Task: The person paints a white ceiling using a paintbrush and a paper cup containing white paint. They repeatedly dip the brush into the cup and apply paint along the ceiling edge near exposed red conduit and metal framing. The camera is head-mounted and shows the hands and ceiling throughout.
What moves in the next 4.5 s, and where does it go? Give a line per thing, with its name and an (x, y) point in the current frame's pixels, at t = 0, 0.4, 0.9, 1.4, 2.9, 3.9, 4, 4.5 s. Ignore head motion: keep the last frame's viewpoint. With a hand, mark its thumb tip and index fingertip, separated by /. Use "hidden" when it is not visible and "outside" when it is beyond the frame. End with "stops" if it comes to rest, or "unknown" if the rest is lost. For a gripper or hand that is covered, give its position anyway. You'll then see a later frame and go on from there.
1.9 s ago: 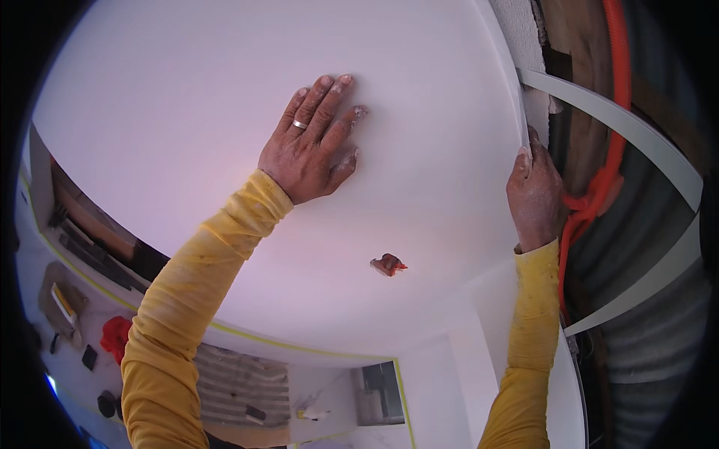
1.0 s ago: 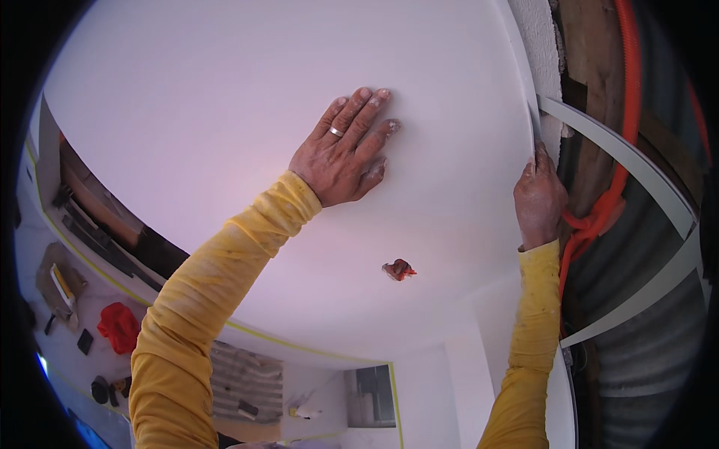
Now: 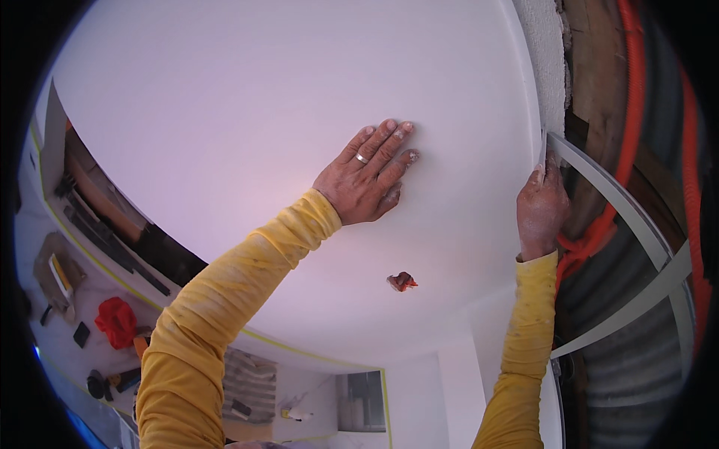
metal putty knife: (544, 153) (542, 147) (535, 137) (529, 106) (533, 31) (525, 20) (510, 6) outside
left hand: (395, 187)/(409, 153) (396, 187)/(411, 154) (396, 187)/(409, 152) (398, 188)/(410, 155) (402, 189)/(415, 155) (321, 91)/(326, 45) (321, 93)/(325, 47) (321, 87)/(324, 40)
right hand: (536, 170)/(547, 146) (537, 159)/(547, 138) (529, 162)/(538, 142) (527, 135)/(535, 111) (530, 48)/(535, 35) (517, 23)/(520, 16) (515, 22)/(519, 14) (503, 3)/outside

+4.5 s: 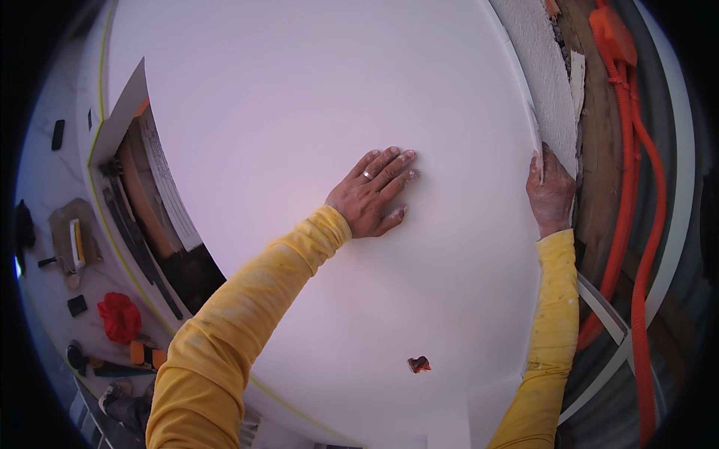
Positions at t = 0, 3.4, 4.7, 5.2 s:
metal putty knife: (537, 140) hidden (529, 94) (517, 68)
left hand: (401, 207)/(411, 171) (407, 217)/(416, 183) (324, 90)/(326, 53) (325, 91)/(327, 54)

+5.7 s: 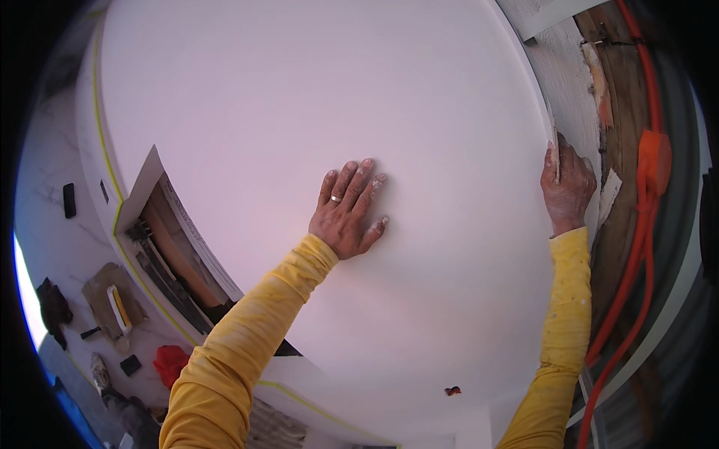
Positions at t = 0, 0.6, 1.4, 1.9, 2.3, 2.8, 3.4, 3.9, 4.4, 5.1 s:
metal putty knife: (555, 144) (535, 101) (497, 17) outside outside outside outside outside outside outside
right hand: (548, 152)/(553, 135) (538, 117)/(543, 108) (505, 40)/(509, 29) (480, 2)/outside outside outside outside outside outside outside

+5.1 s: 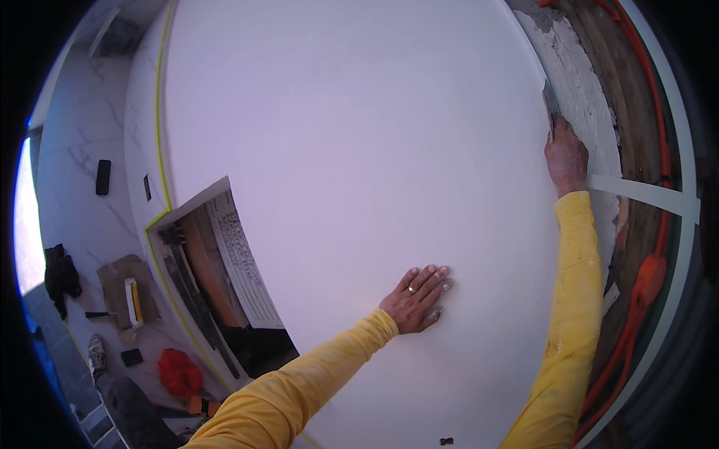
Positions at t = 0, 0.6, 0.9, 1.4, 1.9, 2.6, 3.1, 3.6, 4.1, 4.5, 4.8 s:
metal putty knife: (550, 104) (549, 107) (546, 105) (547, 97) (547, 107) (542, 105) (542, 110) (554, 168) (565, 174) (567, 165) (563, 215)
right hand: (555, 128)/(557, 118) (556, 132)/(559, 119) (553, 130)/(558, 115) (554, 124)/(557, 104) (553, 130)/(554, 114) (552, 128)/(554, 115) (551, 136)/(555, 122) (561, 195)/(565, 177) (565, 201)/(571, 186) (566, 195)/(573, 180) (565, 243)/(573, 227)

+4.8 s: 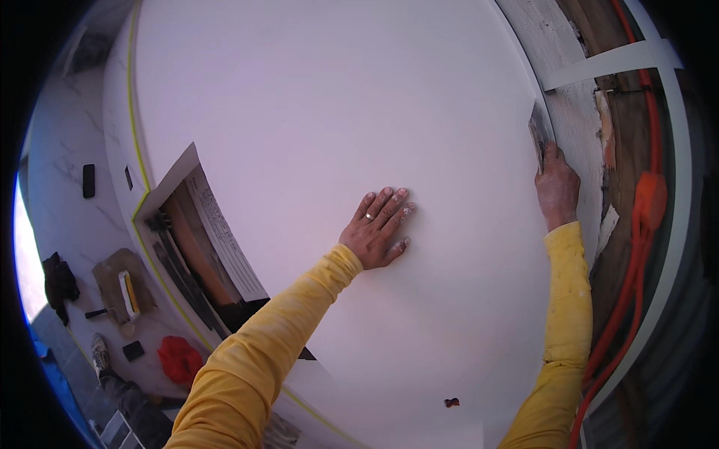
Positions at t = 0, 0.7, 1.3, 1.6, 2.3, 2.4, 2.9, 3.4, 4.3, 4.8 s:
metal putty knife: (538, 132) (544, 194) (554, 167) (556, 186) (553, 249) (553, 258) (560, 256) (561, 285) outside (303, 439)
right hand: (545, 163)/(552, 145) (548, 216)/(555, 197) (552, 192)/(559, 179) (548, 218)/(557, 200) (547, 268)/(555, 254) (544, 281)/(554, 265) (557, 274)/(563, 265) (555, 295)/(563, 286) outside (319, 448)/(302, 439)

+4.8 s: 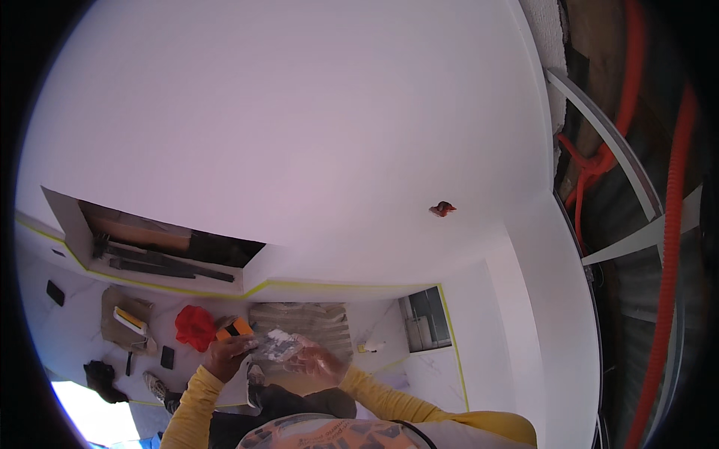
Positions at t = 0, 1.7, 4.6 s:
metal putty knife: (281, 347) (301, 414) outside
green and orange paper cup: hidden (340, 441) outside
right hand: (300, 351)/(285, 345) (303, 424)/(304, 424) outside

